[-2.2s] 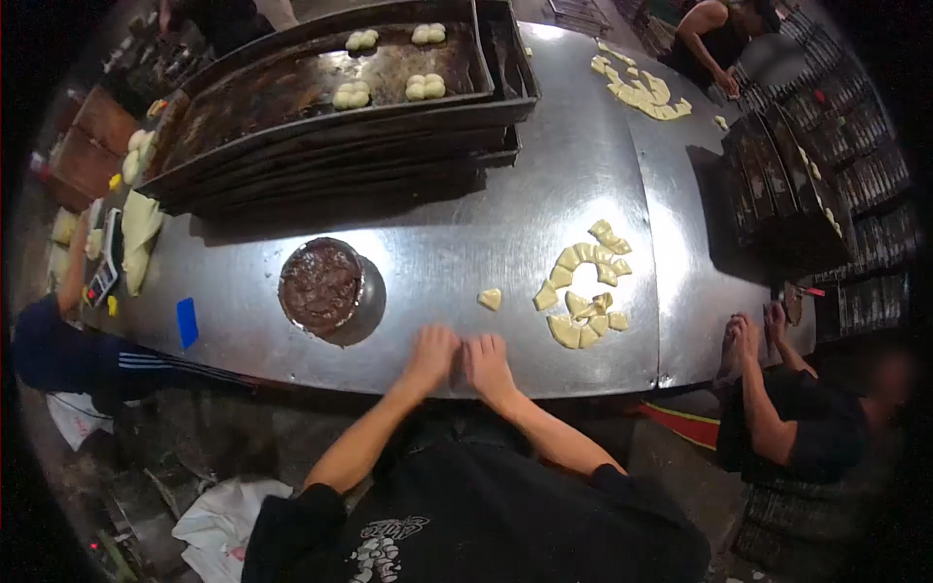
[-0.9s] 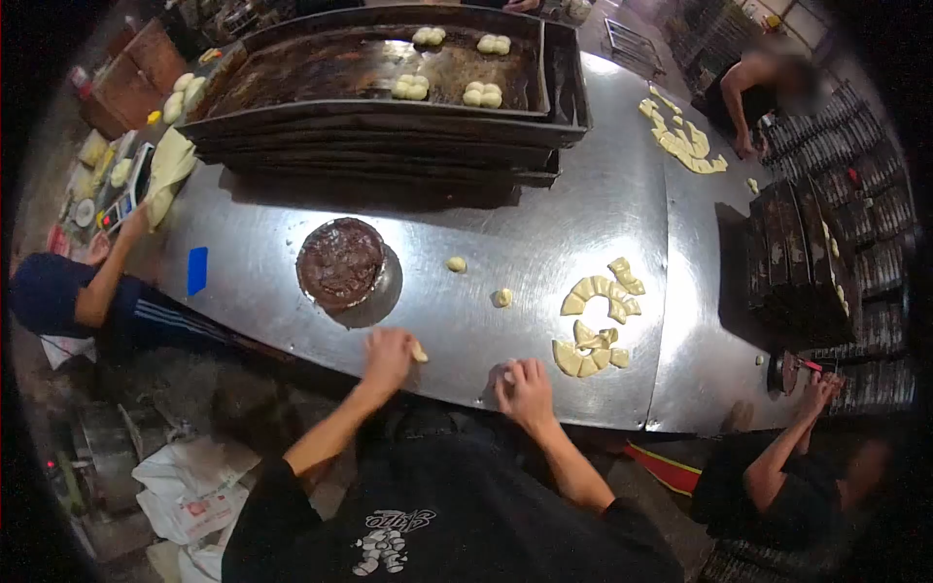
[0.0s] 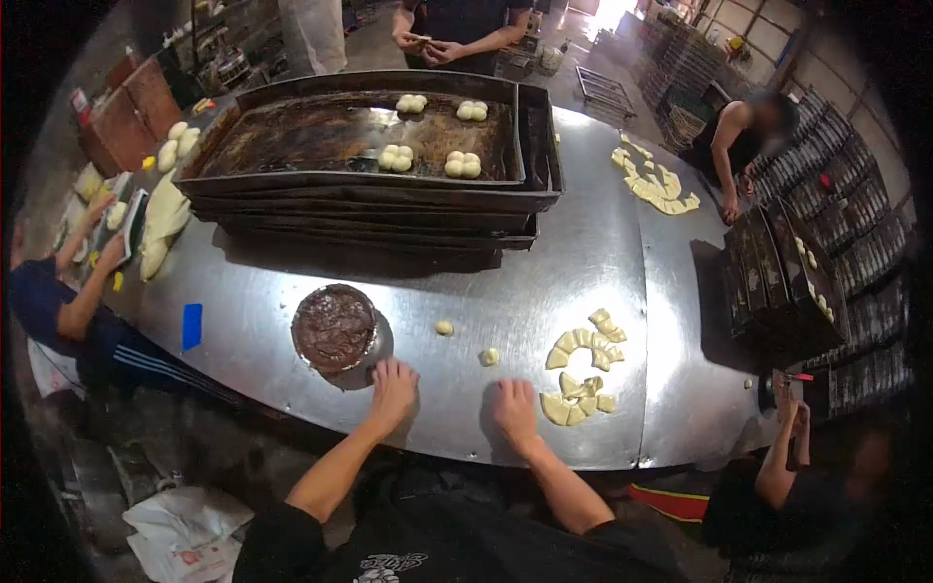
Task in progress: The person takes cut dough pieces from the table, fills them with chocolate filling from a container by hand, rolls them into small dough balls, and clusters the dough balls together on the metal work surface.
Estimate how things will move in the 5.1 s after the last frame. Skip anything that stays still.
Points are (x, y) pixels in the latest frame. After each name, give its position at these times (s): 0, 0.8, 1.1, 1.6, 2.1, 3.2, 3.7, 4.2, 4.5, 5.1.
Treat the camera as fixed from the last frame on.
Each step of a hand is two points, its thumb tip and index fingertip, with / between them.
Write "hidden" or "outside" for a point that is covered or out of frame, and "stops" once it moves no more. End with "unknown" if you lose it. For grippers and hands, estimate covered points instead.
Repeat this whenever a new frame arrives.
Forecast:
small dough ball: (490, 356) (490, 356) (491, 355) (464, 356) (385, 386) (375, 379) (410, 370) (415, 384) (447, 367) hidden
small dough ball: hidden (499, 359) (462, 316) stops
left hand: (419, 384)/(415, 376) (433, 365)/(432, 354) (481, 354)/(486, 344) (457, 363)/(455, 354) (370, 394)/(368, 392) (355, 374)/(359, 359) (393, 386)/(398, 357) (394, 385)/(401, 375) (425, 392)/(420, 365) (383, 381)/(384, 367)
right hand: (497, 396)/(498, 392) (483, 369)/(494, 359) (525, 334)/(526, 328) (469, 366)/(466, 349) (390, 381)/(380, 375) (388, 372)/(380, 368) (413, 379)/(404, 360) (405, 389)/(403, 375) (452, 379)/(449, 370) (461, 389)/(462, 383)

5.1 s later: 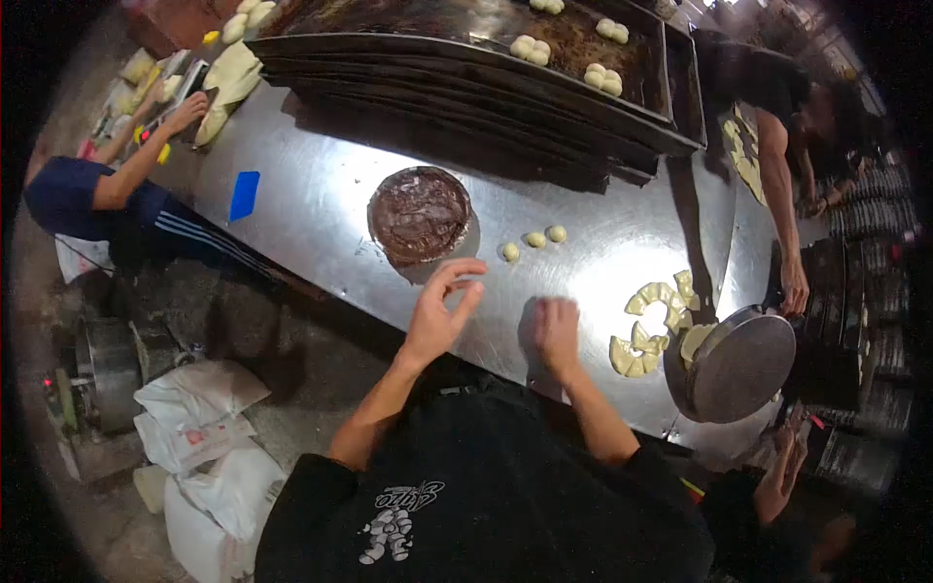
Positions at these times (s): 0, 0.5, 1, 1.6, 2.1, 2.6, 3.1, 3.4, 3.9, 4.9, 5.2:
small dough ball: hidden hidden (574, 305) (570, 284) stops
small dough ball: (535, 239) (537, 241) (514, 233) (480, 270) (430, 248) (442, 262) (463, 257) (472, 270) (478, 275) (512, 296) hidden
left hand: (478, 287)/(482, 271) (539, 252)/(545, 234) (526, 239)/(525, 218) (464, 273)/(459, 265) (397, 283)/(398, 272) (406, 273)/(406, 255) (431, 256)/(442, 227) (456, 276)/(462, 244) (443, 255)/(467, 251) (479, 293)/(480, 269) (465, 294)/(466, 279)
right hand: (539, 310)/(542, 304) (544, 287)/(547, 282) (573, 306)/(587, 294) (477, 277)/(470, 261) (428, 258)/(421, 247) (435, 257)/(428, 253) (476, 277)/(469, 253) (481, 275)/(473, 257) (486, 291)/(481, 260) (518, 312)/(513, 301) (506, 296)/(505, 291)

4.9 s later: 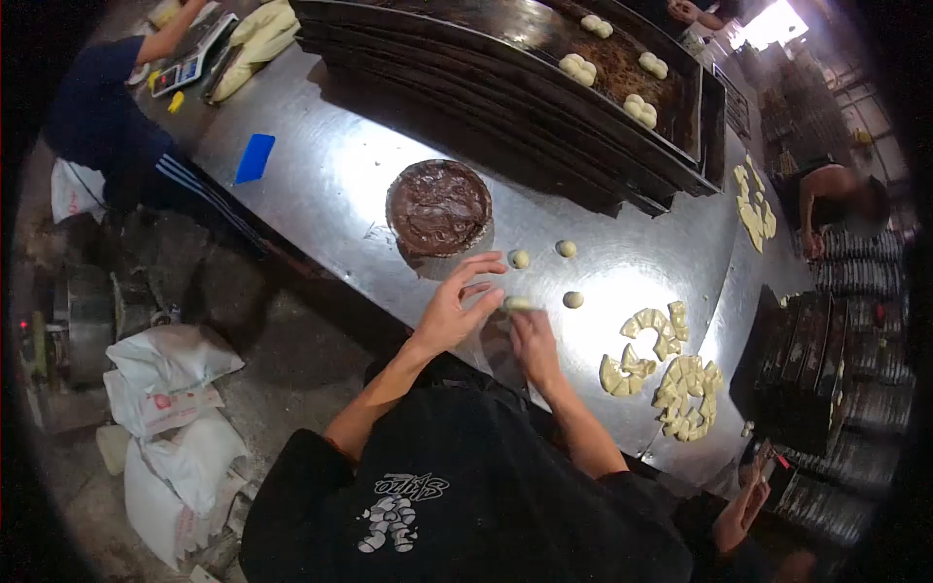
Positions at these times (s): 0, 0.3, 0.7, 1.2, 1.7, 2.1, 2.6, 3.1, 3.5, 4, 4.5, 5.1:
small dough ball: (518, 303) hidden hidden hidden (588, 314) (578, 319) stops
small dough ball: (519, 258) (519, 258) (519, 258) (529, 268) (541, 280) (518, 281) (440, 246) (450, 252) (473, 260) (489, 274) (515, 286) hidden
left hand: (500, 296)/(503, 273) (483, 295)/(486, 280) (491, 281)/(494, 268) (520, 273)/(535, 264) (537, 271)/(542, 268) (507, 279)/(506, 274) (409, 282)/(417, 275) (425, 269)/(424, 245) (433, 244)/(445, 221) (468, 269)/(478, 251) (500, 298)/(504, 268) (470, 297)/(473, 273)
right hand: (521, 320)/(519, 308) (512, 302)/(511, 297) (493, 325)/(494, 309) (527, 312)/(532, 301) (584, 310)/(595, 299) (531, 283)/(523, 268) (448, 246)/(439, 235) (463, 242)/(452, 237) (480, 282)/(490, 248) (499, 277)/(500, 264) (525, 294)/(525, 284) (508, 318)/(510, 307)

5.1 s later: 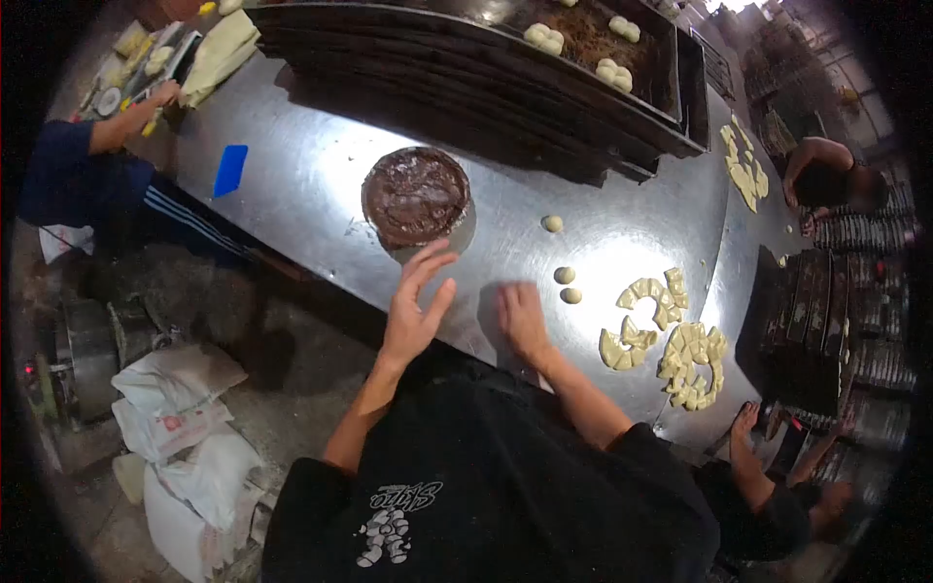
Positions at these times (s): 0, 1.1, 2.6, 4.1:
small dough ball: (553, 223) (553, 223) (482, 265) (476, 245)
left hand: (452, 283)/(453, 258) (546, 232)/(554, 219) (472, 262)/(472, 255) (451, 241)/(458, 208)
right hand: (499, 301)/(499, 289) (571, 295)/(587, 282) (495, 262)/(481, 252) (486, 270)/(478, 241)

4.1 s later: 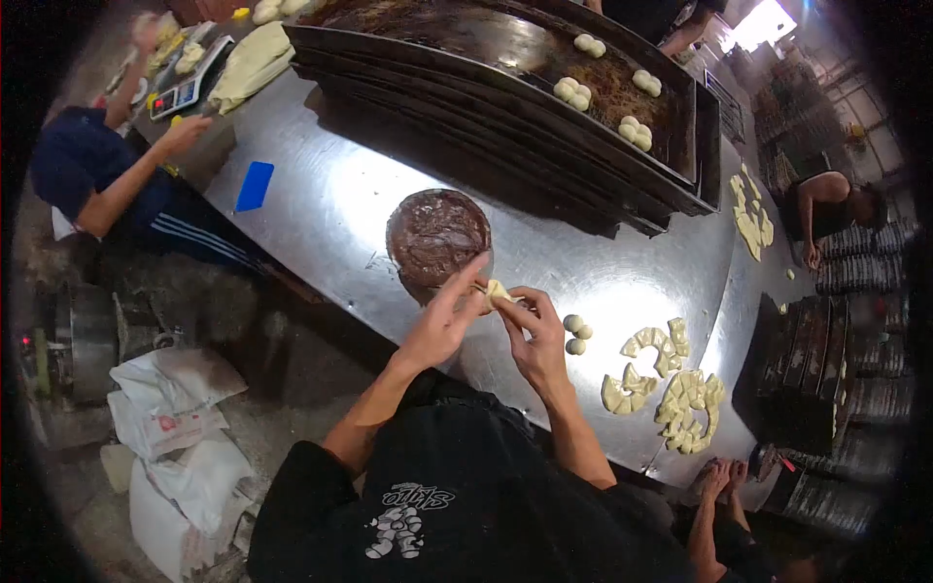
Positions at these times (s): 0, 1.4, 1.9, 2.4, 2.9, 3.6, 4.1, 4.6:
small dough ball: (573, 322) (573, 322) (573, 322) (579, 323) (576, 322) (523, 338) (527, 307) hidden
small dough ball: (585, 332) (585, 332) (585, 332) (594, 331) (583, 332) (530, 342) (540, 311) hidden
small dough ball: (576, 347) (576, 347) (576, 347) (592, 347) (605, 346) (547, 356) (545, 327) hidden
small dough ball: (496, 293) hidden hidden (544, 333) (578, 336) (524, 349) (525, 319) hidden
left hand: (476, 291)/(482, 259) (454, 330)/(454, 312) (468, 319)/(470, 302) (538, 346)/(535, 314) (563, 342)/(569, 319) (517, 351)/(531, 327) (514, 337)/(522, 295) (549, 325)/(552, 299)
right hand: (504, 318)/(500, 292) (507, 350)/(507, 332) (498, 325)/(503, 314) (595, 317)/(602, 317) (578, 355)/(593, 345) (529, 359)/(536, 335) (533, 339)/(550, 306) (562, 345)/(574, 326)

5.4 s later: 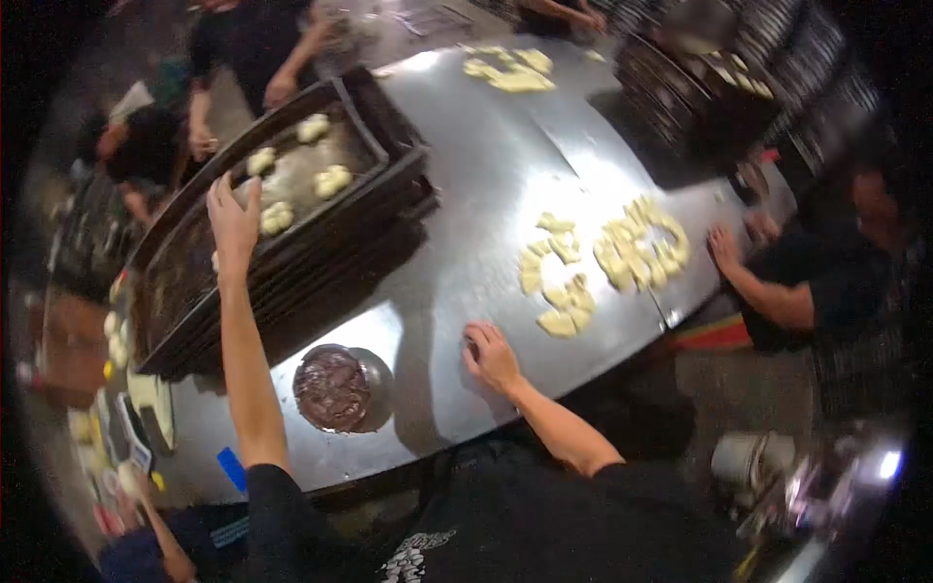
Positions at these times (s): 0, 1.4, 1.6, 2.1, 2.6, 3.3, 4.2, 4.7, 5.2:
left hand: (253, 179)/(226, 171) (447, 399)/(440, 391) (467, 384)/(457, 377) (449, 405)/(441, 399) (442, 363)/(435, 361) (524, 295)/(516, 281) (477, 397)/(466, 390) (441, 393)/(431, 389) (447, 367)/(438, 364)
right hand: (468, 349)/(469, 335) (499, 367)/(499, 357) (473, 381)/(475, 377) (499, 360)/(496, 353) (491, 339)/(491, 332) (539, 267)/(530, 248) (508, 367)/(512, 362) (518, 338)/(520, 336) (510, 341)/(511, 336)

